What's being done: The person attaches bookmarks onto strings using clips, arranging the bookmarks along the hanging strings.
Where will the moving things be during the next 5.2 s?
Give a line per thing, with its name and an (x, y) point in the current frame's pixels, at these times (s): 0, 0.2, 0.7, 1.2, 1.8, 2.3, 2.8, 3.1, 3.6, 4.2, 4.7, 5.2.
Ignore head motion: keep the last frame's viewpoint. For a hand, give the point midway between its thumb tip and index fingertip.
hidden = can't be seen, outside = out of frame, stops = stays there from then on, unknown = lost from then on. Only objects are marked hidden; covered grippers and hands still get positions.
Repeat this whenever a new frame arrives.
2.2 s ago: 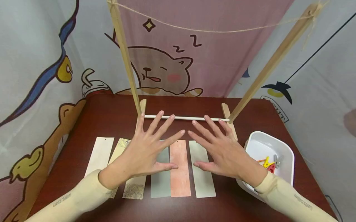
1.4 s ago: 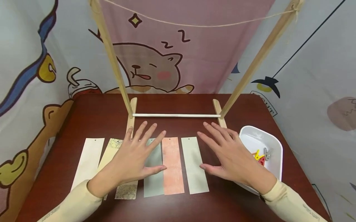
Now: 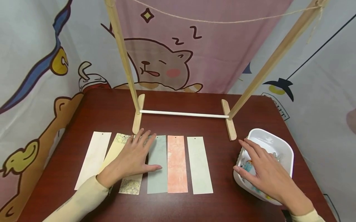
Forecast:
gray-green paper bookmark: (157, 163) (157, 163) (157, 163) (157, 163) (157, 163) (157, 163) (157, 163) (159, 162) (158, 159) (158, 160) (157, 158) (155, 147)
gray plastic clothespin: hidden hidden hidden hidden hidden hidden (241, 171) (241, 171) (245, 167) (246, 164) (245, 169) (247, 165)
left hand: (162, 151) (162, 150) (160, 147) (159, 146) (157, 147) (159, 147) (159, 144) (157, 138) (156, 134) (157, 136) (157, 134) (155, 125)
right hand: (241, 155) (243, 156) (247, 157) (250, 156) (250, 158) (252, 163) (254, 167) (250, 167) (250, 169) (251, 167) (251, 172) (254, 170)

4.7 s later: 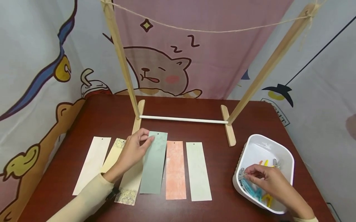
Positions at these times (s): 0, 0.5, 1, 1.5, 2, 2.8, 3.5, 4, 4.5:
gray-green paper bookmark: (154, 162) (152, 151) (150, 142) (149, 138) (145, 133) (143, 130) (147, 116) (146, 103) (148, 90)
gray plastic clothespin: (244, 175) (246, 171) (250, 164) (251, 154) (246, 144) (230, 119) (207, 83) (192, 63) (176, 41)
left hand: (155, 139) (153, 129) (150, 121) (149, 117) (146, 112) (145, 107) (147, 92) (145, 79) (146, 64)
right hand: (250, 177) (253, 175) (253, 165) (257, 154) (253, 145) (241, 121) (220, 82) (206, 61) (192, 39)

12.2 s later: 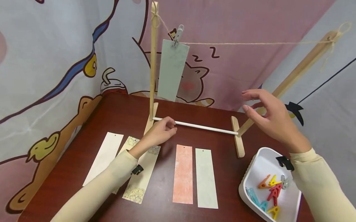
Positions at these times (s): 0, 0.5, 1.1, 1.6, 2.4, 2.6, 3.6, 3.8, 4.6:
left hand: (180, 127) (183, 136) (183, 141) (182, 144) (184, 146) (183, 146) (183, 150) (185, 152) (185, 143)
right hand: (248, 102) (259, 115) (264, 132) (272, 147) (269, 165) (268, 169) (268, 178) (267, 180) (267, 182)

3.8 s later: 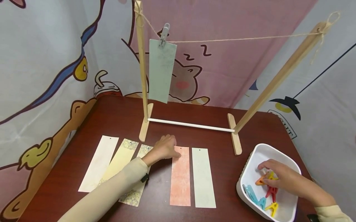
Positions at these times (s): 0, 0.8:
salmon pink paper bookmark: (180, 176) (180, 168)
left hand: (181, 152) (181, 143)

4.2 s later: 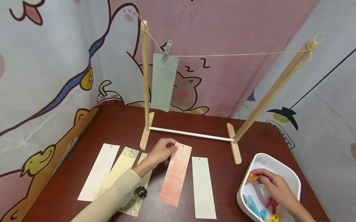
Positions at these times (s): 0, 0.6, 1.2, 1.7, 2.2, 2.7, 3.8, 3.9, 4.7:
salmon pink paper bookmark: (176, 174) (182, 158) (187, 150) (192, 145) (191, 143) (191, 137) (193, 117) (193, 114) (194, 104)
orange plastic clothespin: (251, 178) (251, 181) (256, 170) (263, 159) (264, 150) (260, 141) (254, 106) (252, 99) (237, 69)
left hand: (181, 148) (184, 136) (186, 129) (188, 125) (188, 121) (188, 117) (192, 97) (192, 94) (192, 81)
right hand: (259, 174) (255, 177) (261, 167) (270, 158) (271, 150) (267, 140) (262, 106) (260, 99) (246, 68)

